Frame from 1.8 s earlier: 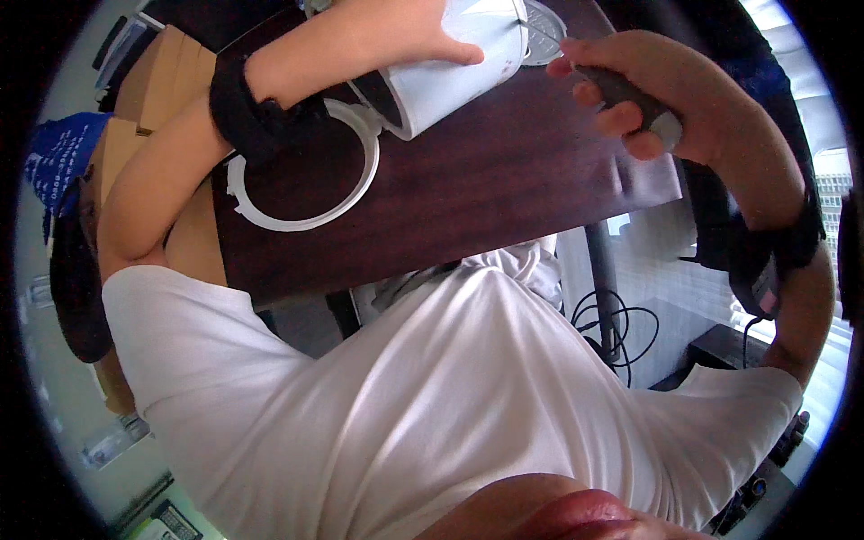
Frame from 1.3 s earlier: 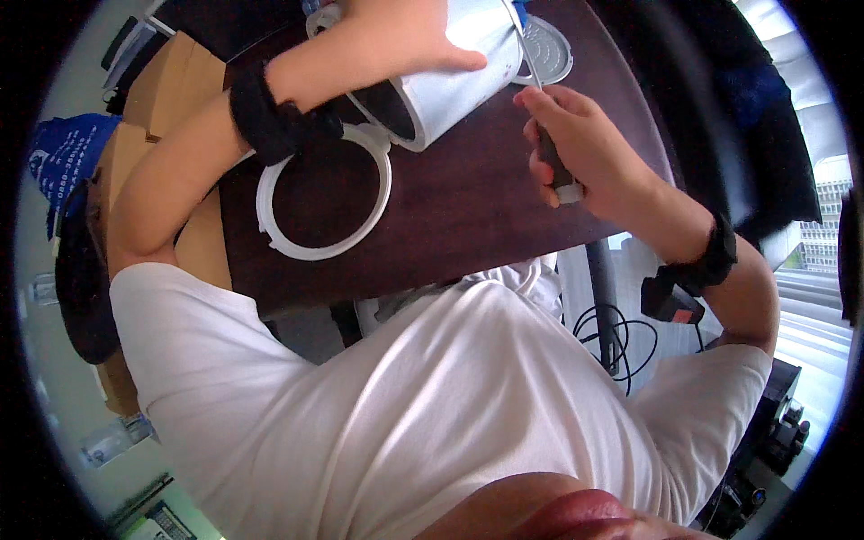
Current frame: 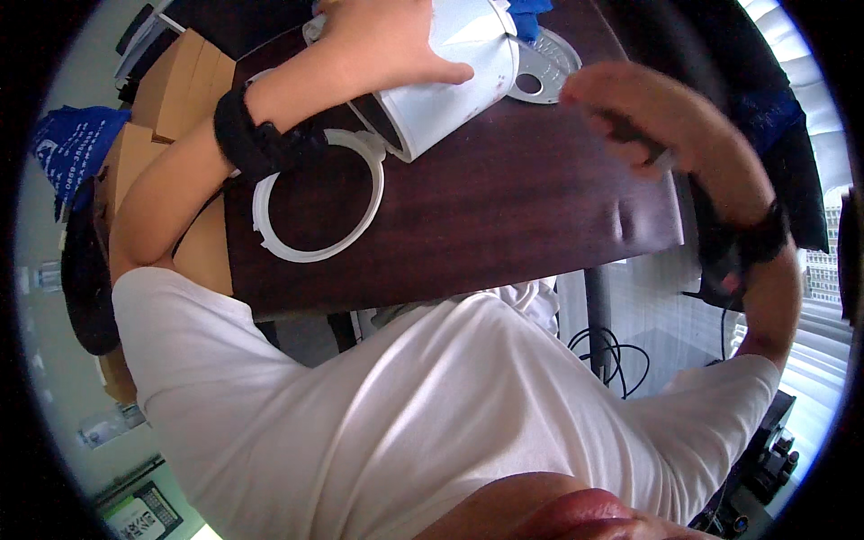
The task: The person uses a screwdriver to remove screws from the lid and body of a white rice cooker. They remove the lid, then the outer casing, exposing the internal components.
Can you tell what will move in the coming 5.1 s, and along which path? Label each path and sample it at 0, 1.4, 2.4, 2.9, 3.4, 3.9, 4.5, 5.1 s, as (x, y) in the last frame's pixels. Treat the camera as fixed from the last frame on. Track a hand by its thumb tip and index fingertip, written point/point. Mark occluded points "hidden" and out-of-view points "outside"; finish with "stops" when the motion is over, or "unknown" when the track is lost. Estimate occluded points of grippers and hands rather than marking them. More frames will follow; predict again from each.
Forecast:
white floral rice cooker body: (435, 78) (431, 71) (410, 80) (415, 78) (416, 79) (423, 85) (420, 79) (412, 76)
grey-handled screwdriver: (607, 119) (560, 153) (561, 180) (568, 182) (570, 181) (574, 179) (561, 179) (566, 166)
round white vented base cover: (509, 24) (502, 37) (493, 53) (496, 48) (500, 51) (506, 55) (504, 49) (500, 49)
left hand: (443, 65)/outside (432, 66)/outside (425, 34)/outside (428, 34)/outside (434, 37)/outside (439, 47)/outside (437, 37)/outside (429, 31)/outside
right hand: (569, 83)/(566, 104) (547, 149)/(551, 183) (544, 178)/(567, 227) (556, 179)/(577, 227) (556, 179)/(576, 228) (561, 177)/(587, 225) (542, 185)/(566, 222) (548, 173)/(573, 204)

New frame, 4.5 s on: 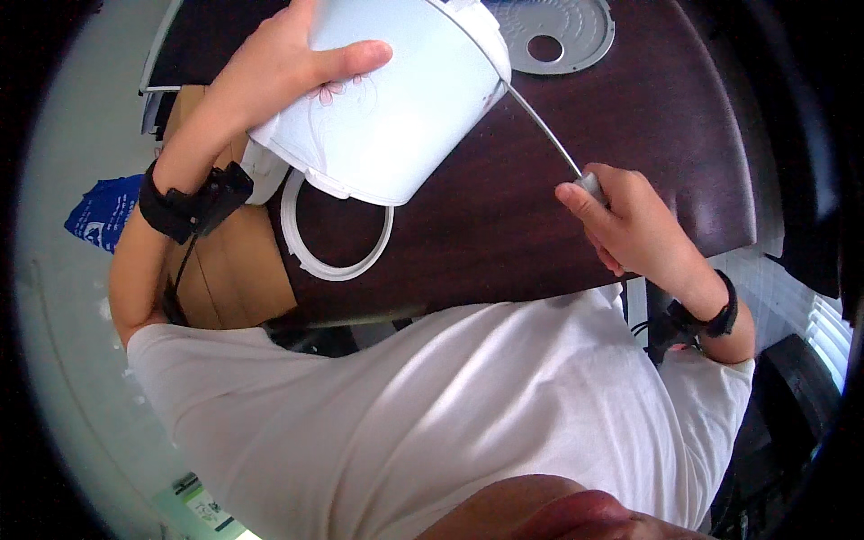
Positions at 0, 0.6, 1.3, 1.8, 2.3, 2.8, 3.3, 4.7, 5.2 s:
white floral rice cooker body: (389, 97) (382, 95) (385, 82) (386, 78) (388, 73) (383, 91) (371, 103) (338, 145) (336, 144)
grey-handled screwdriver: (583, 180) (588, 163) (584, 118) (608, 30) (532, 39) (528, 46) (553, 19) (637, 59) (704, 73)
round white vented base cover: (478, 27) (474, 26) (443, 0) outside (452, 27) (450, 48) (476, 67) (549, 91) (599, 75)
left hand: (378, 53)/outside (367, 49)/outside (382, 48)/outside (387, 44)/outside (373, 34)/outside (292, 140)/(251, 106) (350, 148)/(352, 117) (273, 167)/(282, 139) (267, 168)/(273, 140)
right hand: (556, 194)/(594, 232) (561, 178)/(604, 206) (548, 128)/(594, 170) (619, 57)/(653, 47) (486, 72)/(508, 46) (483, 83)/(509, 58) (518, 32)/(523, 35) (628, 67)/(643, 86) (681, 78)/(681, 80)

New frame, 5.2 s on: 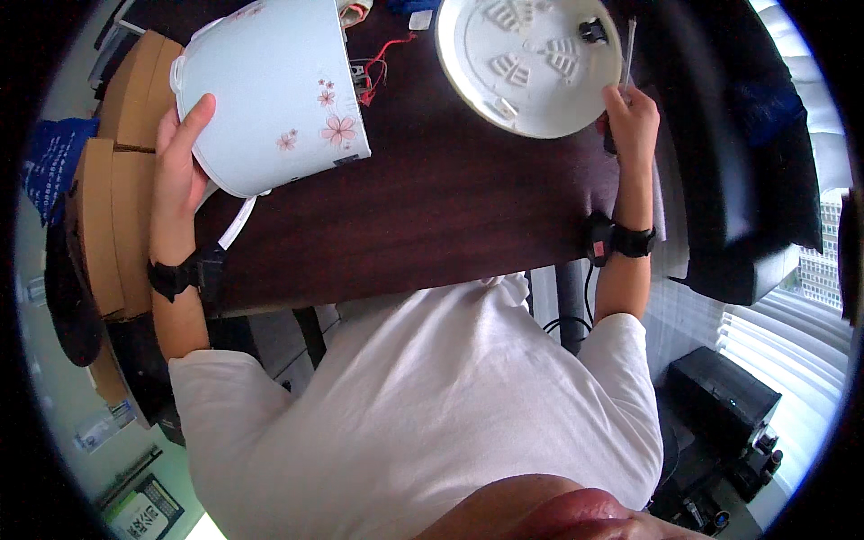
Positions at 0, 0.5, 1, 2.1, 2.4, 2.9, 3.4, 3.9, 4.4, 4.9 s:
white floral rice cooker body: (270, 94) (271, 99) (257, 114) (243, 142) (232, 150) (265, 141) (264, 108) (271, 122) (282, 113) (332, 59)
grey-handled screwdriver: (625, 86) (620, 92) outside (326, 9) (327, 10) (481, 32) (498, 101) (482, 138) (484, 134) (531, 97)
round white vented base cover: (529, 57) (517, 72) outside (228, 44) (218, 61) stops
left hand: (202, 95)/(213, 82) (203, 100)/(215, 84) (216, 134)/(238, 112) (226, 186)/(244, 159) (210, 190)/(233, 166) (203, 168)/(227, 146) (177, 120)/(190, 110) (168, 125)/(185, 111) (189, 104)/(208, 84) (292, 84)/(299, 72)
right hand: (603, 88)/(602, 93) (599, 91)/(593, 102) outside (286, 8)/(300, 19) (292, 12)/(304, 18) (472, 37)/(467, 16) (501, 113)/(485, 95) (488, 153)/(467, 133) (497, 154)/(475, 133) (530, 108)/(518, 89)

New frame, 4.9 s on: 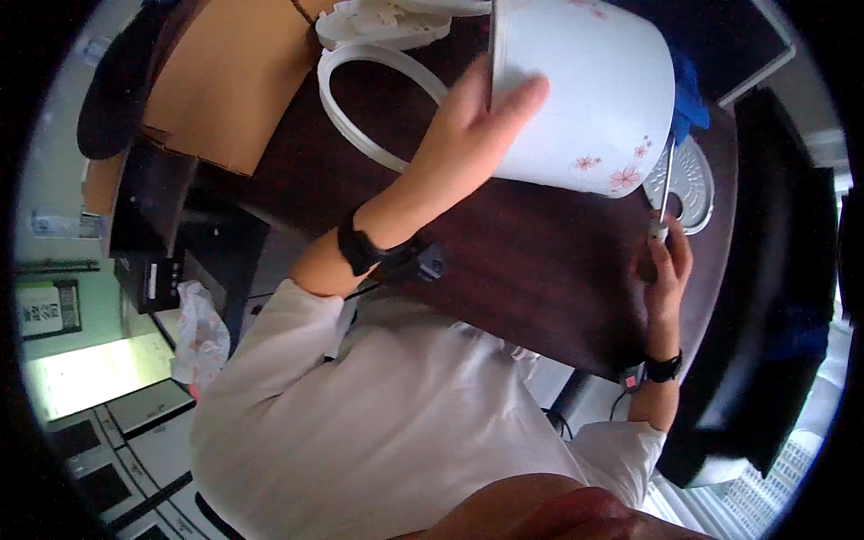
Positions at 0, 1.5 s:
white floral rice cooker body: (578, 92) (403, 87)
grey-handled screwdriver: (659, 227) (622, 149)
left hand: (539, 82)/(535, 73) (523, 149)/(487, 91)
right hand: (654, 236)/(652, 213) (613, 171)/(603, 152)

